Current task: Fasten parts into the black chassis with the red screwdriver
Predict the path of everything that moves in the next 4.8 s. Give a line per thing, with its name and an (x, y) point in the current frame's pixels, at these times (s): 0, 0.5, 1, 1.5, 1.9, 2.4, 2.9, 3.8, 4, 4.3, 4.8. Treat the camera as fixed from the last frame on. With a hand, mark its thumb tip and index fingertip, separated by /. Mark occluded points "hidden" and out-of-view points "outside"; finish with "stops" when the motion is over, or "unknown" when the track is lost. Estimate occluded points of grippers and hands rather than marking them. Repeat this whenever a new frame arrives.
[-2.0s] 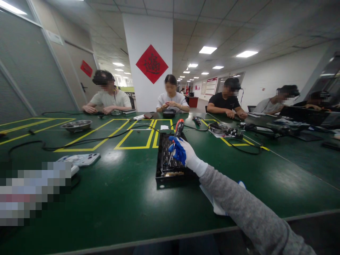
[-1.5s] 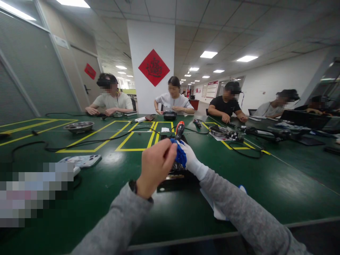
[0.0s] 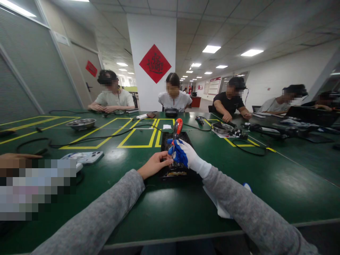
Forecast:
red and black screwdriver: (176, 135) (178, 135) (178, 135) (186, 133) (187, 133) (187, 132) (179, 135) (178, 136) (178, 136) (179, 135) (182, 134)
left hand: (173, 161)/(172, 163) (173, 160)/(172, 163) (169, 156)/(170, 162) (170, 164)/(171, 160) (171, 162)/(171, 159) (170, 162)/(171, 159) (162, 152)/(166, 164) (166, 155)/(168, 171) (167, 156)/(168, 172) (167, 154)/(168, 167) (171, 158)/(173, 162)
right hand: (176, 140)/(170, 141) (178, 140)/(172, 140) (178, 140)/(174, 140) (187, 135)/(182, 134) (188, 135)/(183, 134) (187, 135)/(183, 133) (179, 140)/(174, 139) (176, 142)/(172, 140) (177, 141)/(172, 140) (178, 140)/(174, 139) (180, 138)/(175, 139)

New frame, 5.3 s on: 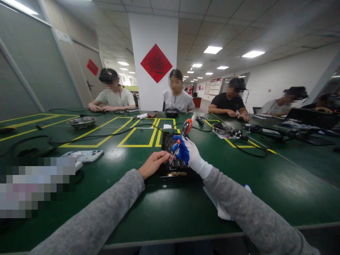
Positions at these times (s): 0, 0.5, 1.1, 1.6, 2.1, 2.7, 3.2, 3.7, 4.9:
red and black screwdriver: (183, 135) (189, 133) (182, 140) (189, 138) (190, 139) (189, 134) (189, 135) (188, 136) (201, 131)
left hand: (170, 155)/(174, 159) (162, 153)/(162, 154) (163, 153)/(164, 155) (164, 153)/(164, 155) (166, 153)/(164, 153) (165, 154)/(165, 152) (166, 154)/(165, 152) (166, 155)/(166, 152) (169, 153)/(173, 159)
right hand: (183, 136)/(177, 136) (184, 137)/(182, 135) (177, 142)/(175, 140) (183, 137)/(180, 136) (185, 135)/(182, 137) (184, 136)/(182, 133) (183, 138)/(181, 134) (180, 141)/(179, 135) (198, 135)/(194, 133)

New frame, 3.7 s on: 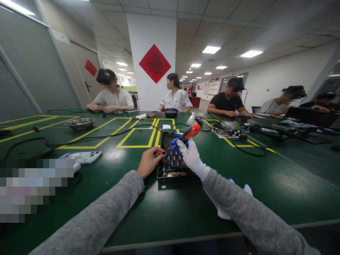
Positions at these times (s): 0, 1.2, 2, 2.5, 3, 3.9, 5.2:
red and black screwdriver: (186, 136) (200, 132) (193, 132) (196, 134) (196, 134) (197, 134) (192, 132)
left hand: (165, 155)/(165, 153) (168, 154)/(172, 160) (174, 160)/(177, 164) (173, 159)/(172, 162) (173, 161)/(171, 160) (171, 161)/(171, 161) (173, 160)/(181, 165)
right hand: (179, 141)/(178, 135) (197, 135)/(192, 134) (191, 136)/(187, 137) (195, 135)/(190, 132) (194, 135)/(189, 132) (194, 136)/(189, 132) (189, 137)/(186, 136)

